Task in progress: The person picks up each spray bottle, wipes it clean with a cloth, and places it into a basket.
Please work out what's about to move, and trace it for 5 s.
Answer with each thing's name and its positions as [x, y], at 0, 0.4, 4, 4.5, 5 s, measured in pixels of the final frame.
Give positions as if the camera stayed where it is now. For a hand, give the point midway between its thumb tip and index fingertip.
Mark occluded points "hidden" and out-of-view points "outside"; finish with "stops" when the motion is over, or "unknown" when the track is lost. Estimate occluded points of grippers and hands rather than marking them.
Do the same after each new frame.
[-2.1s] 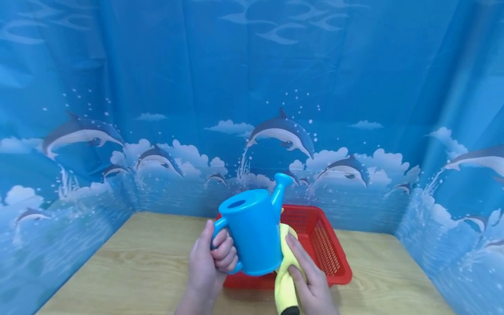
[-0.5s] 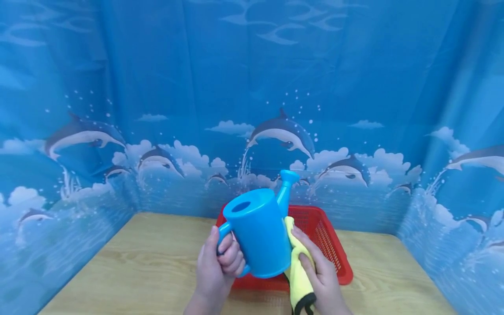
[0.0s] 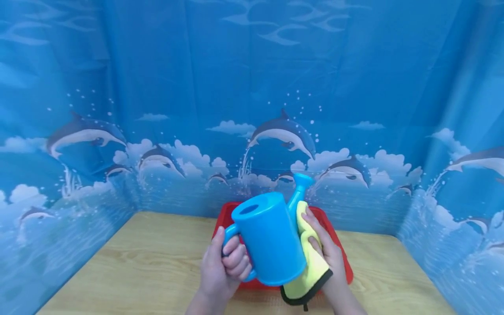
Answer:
blue plastic watering can: [269, 240] [276, 242] [263, 239] [267, 243] [251, 239]
yellow cloth with black trim: [310, 262] [320, 252] hidden [336, 243] [289, 250]
left hand: [222, 242] [228, 242] [269, 276] stops
right hand: [305, 224] [315, 216] unknown

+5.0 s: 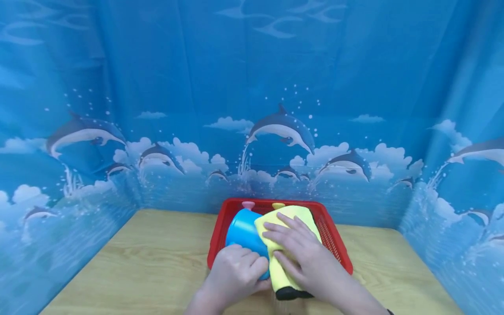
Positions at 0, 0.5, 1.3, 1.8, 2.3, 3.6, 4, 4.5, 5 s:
blue plastic watering can: [249, 234] [239, 240] [237, 238] [240, 240] [276, 286] [261, 271] [260, 268] [254, 261] [251, 263]
yellow cloth with black trim: [287, 245] [289, 248] [274, 250] [284, 258] [257, 252] [267, 248] [272, 250] [304, 270] [290, 253]
left hand: [269, 275] [274, 282] [263, 275] [262, 280] [267, 293] [263, 296] [257, 288] [251, 282] [251, 290]
right hand: [267, 246] [254, 252] [256, 259] [262, 256] [234, 240] [241, 236] [248, 239] [275, 246] [260, 233]

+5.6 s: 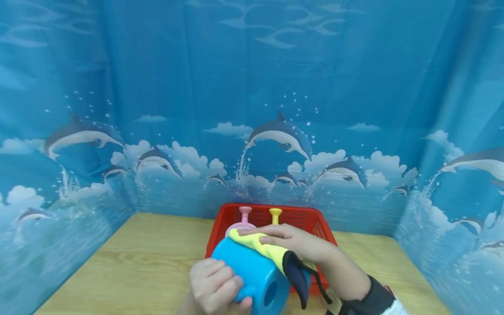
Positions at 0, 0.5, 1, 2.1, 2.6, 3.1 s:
blue plastic watering can: [252, 272] [245, 265] [251, 269] [236, 264] stops
yellow cloth with black trim: [275, 254] [299, 277] [282, 253] [297, 278] [299, 282] [293, 281]
left hand: [244, 296] [235, 287] [243, 295] [217, 280] [222, 289] [216, 282]
right hand: [249, 235] [272, 243] [259, 231] [268, 255] [265, 256] [252, 257]

